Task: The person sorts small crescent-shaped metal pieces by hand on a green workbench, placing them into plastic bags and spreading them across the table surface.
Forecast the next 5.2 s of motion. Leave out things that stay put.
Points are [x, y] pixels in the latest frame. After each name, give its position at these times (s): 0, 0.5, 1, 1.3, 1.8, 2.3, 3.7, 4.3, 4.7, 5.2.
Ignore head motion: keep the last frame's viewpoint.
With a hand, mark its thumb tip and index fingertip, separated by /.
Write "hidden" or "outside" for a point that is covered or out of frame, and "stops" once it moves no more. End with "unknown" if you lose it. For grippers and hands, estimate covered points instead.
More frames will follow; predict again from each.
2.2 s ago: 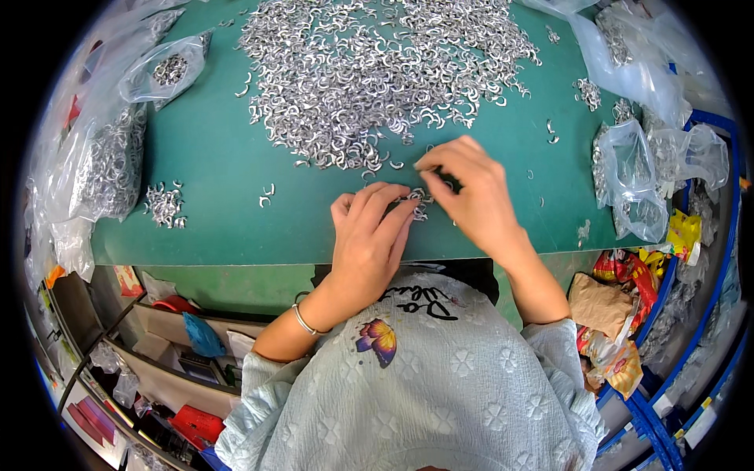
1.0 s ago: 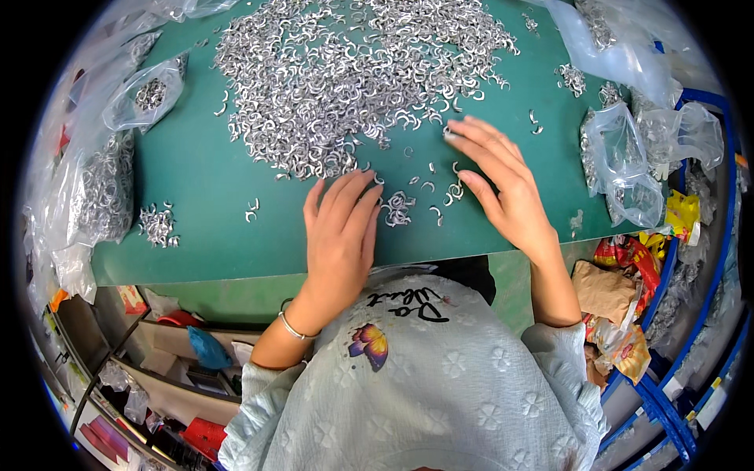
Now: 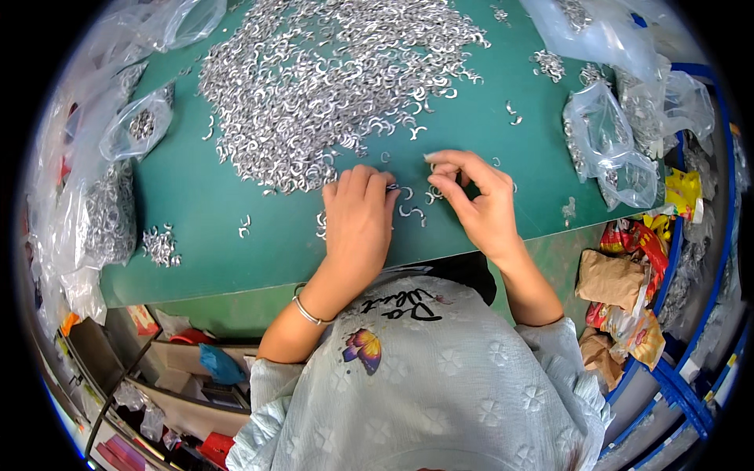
small cluster of crescent metal pieces: [381, 219] [381, 219] [381, 219] [381, 219] [381, 219] [381, 219] [350, 221] [334, 225] [355, 218] [355, 218]
left hand: [392, 192]/[391, 183] [376, 187]/[376, 174] [369, 205]/[367, 188] [369, 206]/[368, 188] [370, 208]/[366, 190] [369, 210]/[366, 192] [420, 234]/[442, 209] [414, 222]/[418, 199] [425, 276]/[433, 265] [419, 254]/[435, 256]
right hand: [432, 180]/[434, 163] [425, 180]/[421, 160] [422, 169]/[423, 164] [411, 187]/[411, 175] [410, 174]/[412, 169] [412, 179]/[408, 173] [499, 183]/[502, 162] [449, 213]/[447, 195] [454, 233]/[455, 221] [422, 275]/[413, 265]

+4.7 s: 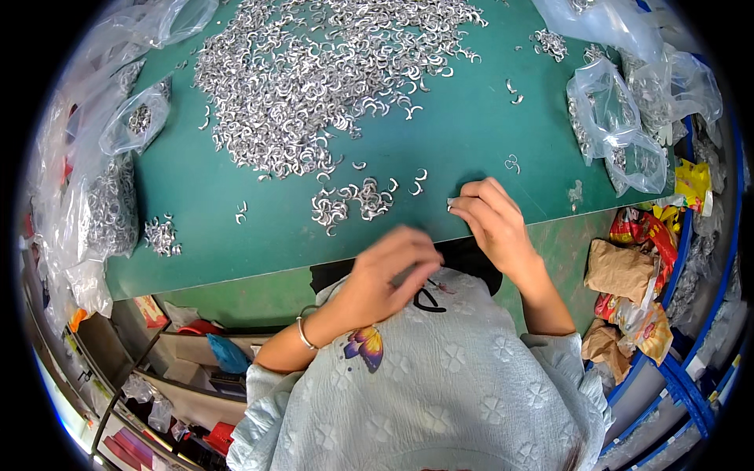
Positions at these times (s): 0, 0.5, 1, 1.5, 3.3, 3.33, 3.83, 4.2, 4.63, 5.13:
left hand: [425, 261]/[433, 249] [421, 240]/[437, 242] [348, 269]/[367, 277] [375, 219]/[369, 203] [369, 227]/[375, 222] [368, 228]/[374, 223] [368, 227]/[375, 220] [369, 230]/[376, 224] [369, 232]/[376, 226] [408, 209]/[412, 189]
right hand: [455, 216]/[456, 204] [422, 260]/[411, 250] [412, 203]/[409, 189] [416, 195]/[415, 184] [537, 46]/[544, 50] [537, 49]/[543, 52] [524, 92]/[528, 87] [513, 99]/[519, 85] [515, 82]/[520, 76] [470, 143]/[471, 130]

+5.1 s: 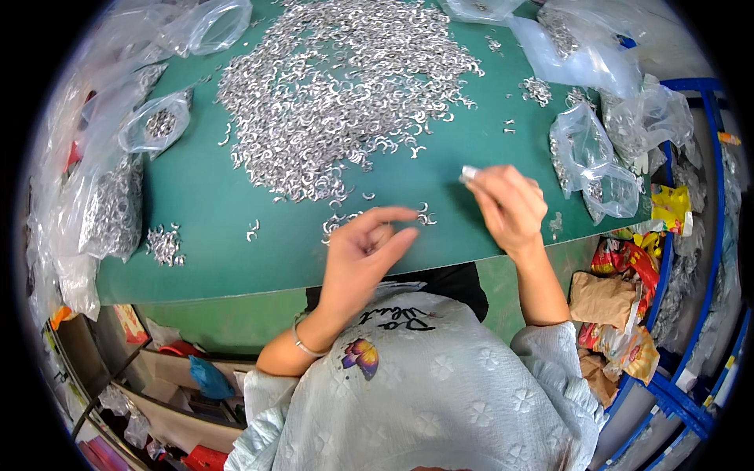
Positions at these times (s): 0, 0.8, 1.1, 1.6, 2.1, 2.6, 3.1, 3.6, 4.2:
crescent metal piece: hidden hidden hidden [362, 229] [357, 233] [352, 237] [346, 242] [371, 237] [511, 134]
left hand: [411, 235]/[415, 219] [383, 81]/[389, 89] outside [374, 198]/[399, 189] [347, 243]/[358, 210] [326, 250]/[336, 209] [331, 253]/[353, 197] [367, 259]/[373, 189] [339, 247]/[346, 213]
right hand: [466, 180]/[468, 168] [462, 194]/[466, 183] [458, 183]/[461, 176] [483, 168]/[445, 161] [541, 102]/[541, 82] [508, 94]/[510, 90] [408, 221]/[401, 204] [383, 246]/[378, 235] [513, 135]/[514, 131]

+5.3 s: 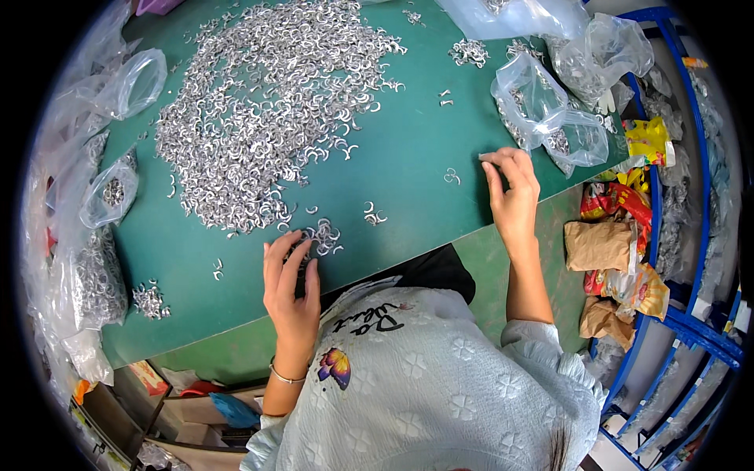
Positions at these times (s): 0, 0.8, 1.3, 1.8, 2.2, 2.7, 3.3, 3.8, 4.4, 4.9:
large pile of crescent metal pieces: [269, 112] [269, 112] [269, 112] [269, 112] [269, 112] [262, 99] [252, 101] [248, 96] [238, 99] [243, 131]
left hand: [308, 263]/[307, 241] [301, 263]/[301, 244] [300, 259]/[299, 243] [315, 261]/[305, 242] [313, 257]/[306, 242] [280, 215]/[268, 168] [282, 196]/[269, 151] [277, 130]/[273, 90] [275, 152]/[263, 114] [293, 241]/[290, 216]
right hand: [485, 167]/[487, 158] [483, 165]/[489, 161] [447, 166]/[461, 160] [443, 121]/[448, 102] [432, 80]/[436, 74] [356, 68]/[386, 36] [290, 88]/[304, 53] [347, 41]/[376, 13] [247, 99]/[272, 57] [390, 143]/[373, 124]

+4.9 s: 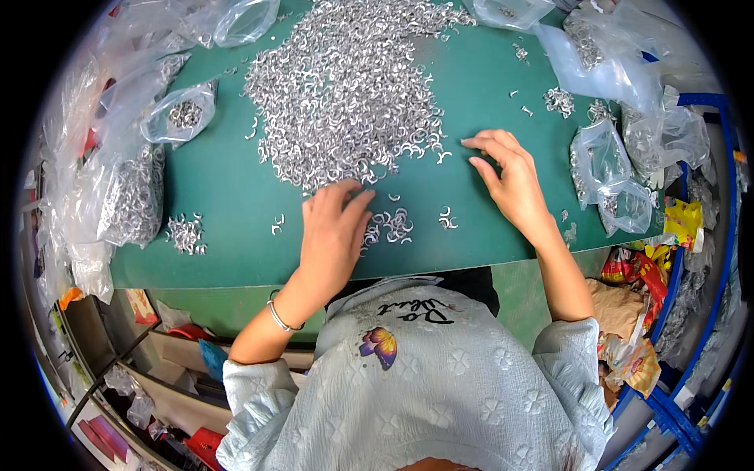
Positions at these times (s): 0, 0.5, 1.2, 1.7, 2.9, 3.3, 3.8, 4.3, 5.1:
small cluster of crescent metal pieces: [390, 227] [390, 227] [390, 227] [390, 227] [390, 227] [390, 227] [394, 225] [378, 232] [365, 230]
left hand: [361, 219]/[369, 195] [367, 227]/[372, 206] [381, 237]/[389, 218] [372, 235]/[378, 217] unknown
right hand: [477, 160]/[469, 138] [454, 125]/[448, 111] [483, 131]/[486, 129] [512, 117]/[511, 112] [518, 153]/[500, 132] [532, 115]/[528, 100] [434, 214]/[428, 191] [431, 239]/[426, 224] [425, 228]/[426, 222]

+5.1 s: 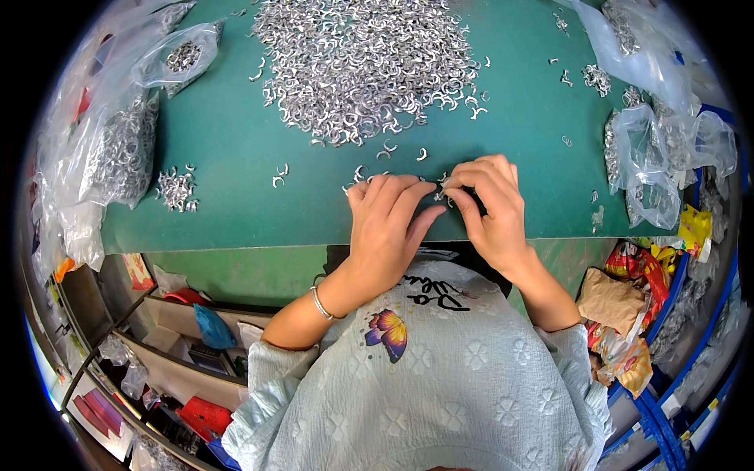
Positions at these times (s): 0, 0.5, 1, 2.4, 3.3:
crescent metal piece: hidden hidden hidden [435, 183] [418, 204]
crescent metal piece: hidden [282, 180] [256, 190] hidden hidden
left hand: [434, 212]/[431, 193] [278, 189]/[273, 179] [256, 196]/[251, 187] [376, 196]/[375, 181] [397, 205]/[394, 190]
right hand: [450, 191]/[452, 184] [445, 194]/[441, 178] [395, 199]/[394, 184] [439, 179]/[424, 166] [417, 209]/[406, 180]

